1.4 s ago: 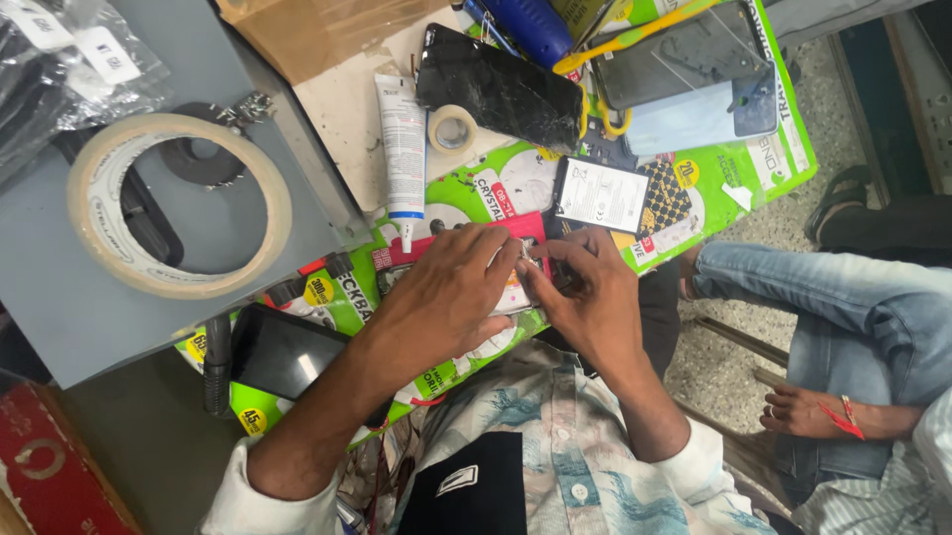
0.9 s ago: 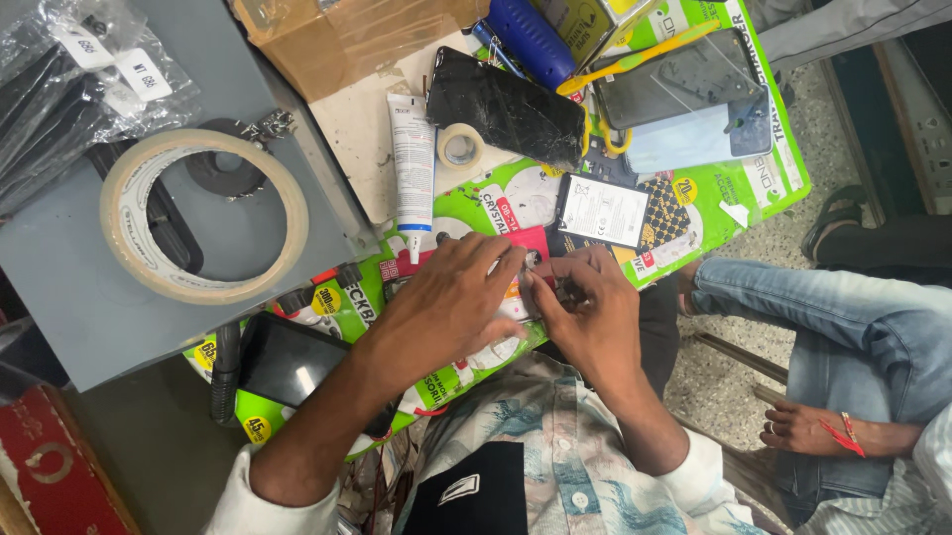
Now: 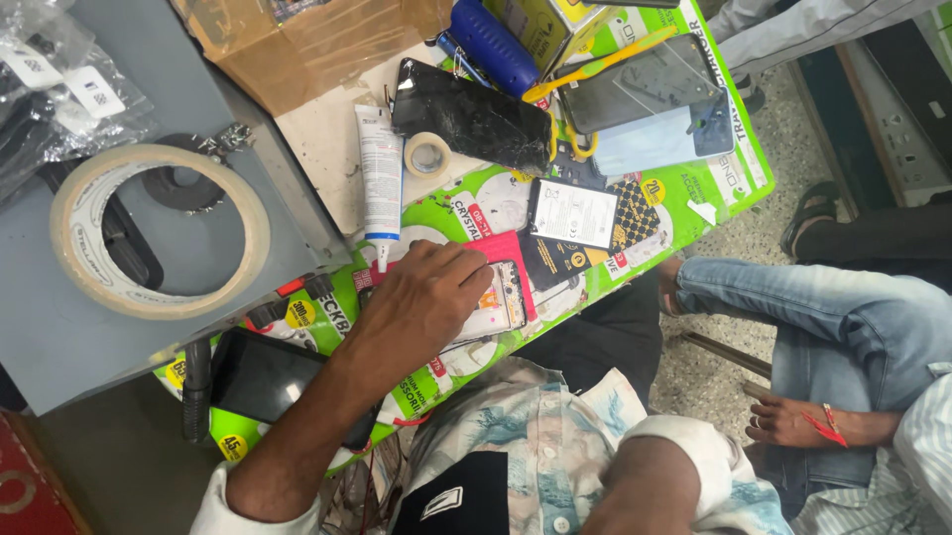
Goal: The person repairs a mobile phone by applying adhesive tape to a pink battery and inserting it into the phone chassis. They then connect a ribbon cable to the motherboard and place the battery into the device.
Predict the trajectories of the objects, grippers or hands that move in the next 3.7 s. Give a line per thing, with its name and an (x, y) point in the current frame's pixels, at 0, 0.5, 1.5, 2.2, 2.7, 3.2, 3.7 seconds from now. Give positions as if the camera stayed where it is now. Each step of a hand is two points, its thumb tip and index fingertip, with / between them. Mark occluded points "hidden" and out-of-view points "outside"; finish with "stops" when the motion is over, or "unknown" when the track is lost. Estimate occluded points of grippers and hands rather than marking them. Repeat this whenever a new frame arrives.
left hand: (467, 294)/(480, 279) (462, 290)/(483, 260) unknown
right hand: (551, 412)/(575, 384) (546, 451)/(566, 410) (579, 454)/(590, 389) (573, 270)/(587, 196) (571, 238)/(591, 193) (636, 226)/(644, 194) (641, 285)/(655, 270)

